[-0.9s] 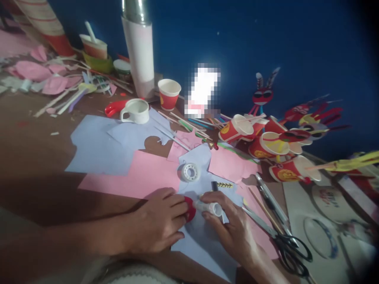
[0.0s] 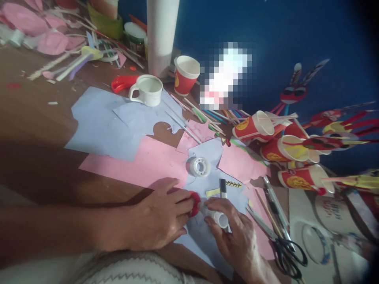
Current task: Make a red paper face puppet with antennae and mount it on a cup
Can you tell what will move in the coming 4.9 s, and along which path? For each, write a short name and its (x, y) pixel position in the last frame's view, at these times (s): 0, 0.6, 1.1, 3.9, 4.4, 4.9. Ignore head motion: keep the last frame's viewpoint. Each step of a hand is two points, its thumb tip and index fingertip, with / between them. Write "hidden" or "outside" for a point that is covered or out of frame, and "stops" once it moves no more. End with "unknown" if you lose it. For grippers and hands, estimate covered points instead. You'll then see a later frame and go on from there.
white glue stick: (215, 215) (210, 228) (211, 205) (193, 135) (342, 173) (305, 167)
left hand: (191, 232)/(188, 220) (190, 228)/(187, 220) (187, 223)/(184, 222) (196, 139)/(193, 137) (365, 152)/(300, 150) (334, 169)/(285, 160)
right hand: (210, 217)/(208, 210) (204, 229)/(201, 222) (207, 206)/(204, 200) unknown

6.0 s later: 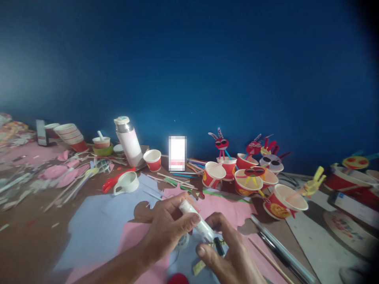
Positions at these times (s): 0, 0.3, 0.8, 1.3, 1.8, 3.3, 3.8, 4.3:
white glue stick: (197, 220) (198, 222) (150, 208) (151, 208) (153, 211) stops
red paper face disc: (178, 280) (178, 280) (178, 280) (178, 280) outside (178, 271) outside outside
left hand: (201, 215)/(196, 216) (201, 214)/(195, 218) (153, 210)/(152, 208) (154, 213)/(156, 204) (148, 223)/(144, 198) (180, 269)/(177, 275) outside outside
right hand: (201, 240)/(203, 238) (202, 234)/(205, 243) (194, 248)/(195, 247) (193, 258)/(191, 264) outside outside/(202, 265) outside (209, 265)/(204, 269)

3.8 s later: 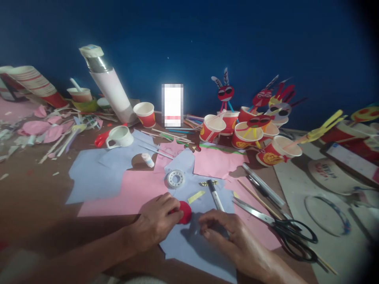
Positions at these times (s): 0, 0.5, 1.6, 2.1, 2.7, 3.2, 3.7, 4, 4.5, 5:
yellow patterned paper antenna: (196, 196) (190, 197) (185, 214) (196, 205) (187, 214) stops
left hand: (175, 210)/(178, 219) (180, 223)/(182, 219) (183, 211)/(184, 218) (180, 210)/(185, 214) (179, 220)/(183, 224) (178, 218)/(183, 221) (180, 218)/(183, 225) (181, 219)/(187, 221) (181, 221)/(187, 221) (182, 223)/(187, 222)
right hand: (205, 232)/(197, 229) (201, 196)/(196, 199) (192, 216)/(188, 214) (207, 209)/(201, 209) (202, 219)/(193, 223) (210, 221)/(198, 225) (205, 219)/(193, 222) (204, 217)/(191, 219) stops

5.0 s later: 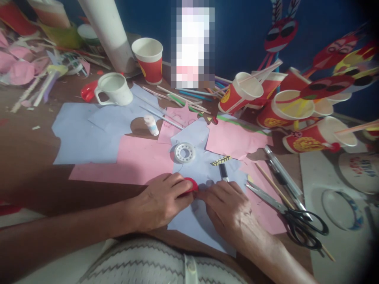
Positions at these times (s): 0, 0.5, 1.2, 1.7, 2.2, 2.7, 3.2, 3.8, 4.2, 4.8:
yellow patterned paper antenna: (221, 161) (221, 161) (221, 161) (221, 161) (221, 161) (221, 161) (220, 160) (227, 157) (220, 156) (208, 177)
white marker with black cap: (227, 188) (227, 188) (227, 188) (227, 188) (227, 188) (246, 194) (250, 196) stops
left hand: (186, 199)/(191, 198) (187, 199)/(194, 197) (182, 200)/(184, 204) (180, 200)/(185, 205) (180, 199)/(190, 202) (181, 198)/(191, 201) (179, 194)/(190, 197) (182, 189)/(197, 194) (188, 190)/(200, 196) (203, 191)/(197, 194)
right hand: (210, 197)/(197, 197) (217, 202)/(203, 193) (211, 209)/(193, 192) (206, 214)/(189, 200) (227, 176)/(227, 171) (242, 175)/(242, 169) (234, 157)/(224, 153) (236, 165)/(232, 164) (226, 159)/(225, 160) (204, 186)/(206, 190)

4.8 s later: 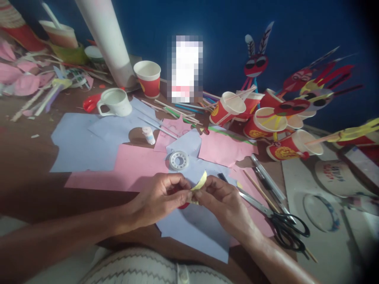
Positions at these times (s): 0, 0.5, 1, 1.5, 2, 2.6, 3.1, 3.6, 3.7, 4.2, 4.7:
left hand: (195, 196)/(189, 199) (185, 200)/(183, 203) (180, 194)/(181, 200) (184, 202)/(184, 202) (182, 201)/(183, 201) (181, 197)/(184, 198) (180, 197)/(185, 196) (183, 197)/(185, 198) (183, 198)/(185, 198) (182, 201)/(183, 201) (182, 200)/(181, 203)
right hand: (196, 191)/(198, 195) (197, 193)/(197, 193) (203, 186)/(203, 190) (200, 189)/(200, 195) (199, 188)/(199, 195) (200, 187)/(199, 192) (200, 187)/(199, 192) (199, 186)/(197, 191) (200, 186)/(197, 188) (202, 204)/(191, 191) (198, 210)/(187, 196)

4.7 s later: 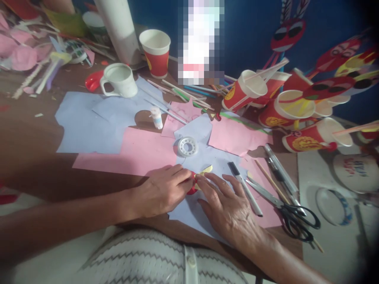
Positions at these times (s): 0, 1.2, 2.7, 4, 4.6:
yellow patterned paper antenna: (204, 188) (204, 188) (204, 188) (203, 189) (209, 181)
left hand: (190, 186)/(189, 188) (184, 187)/(188, 191) (181, 188)/(198, 163) (186, 184)/(188, 190) (186, 181)/(182, 188)
right hand: (206, 196)/(196, 182) (202, 201)/(195, 189) (223, 181)/(221, 177) (217, 185)/(214, 189) (203, 200)/(202, 197)

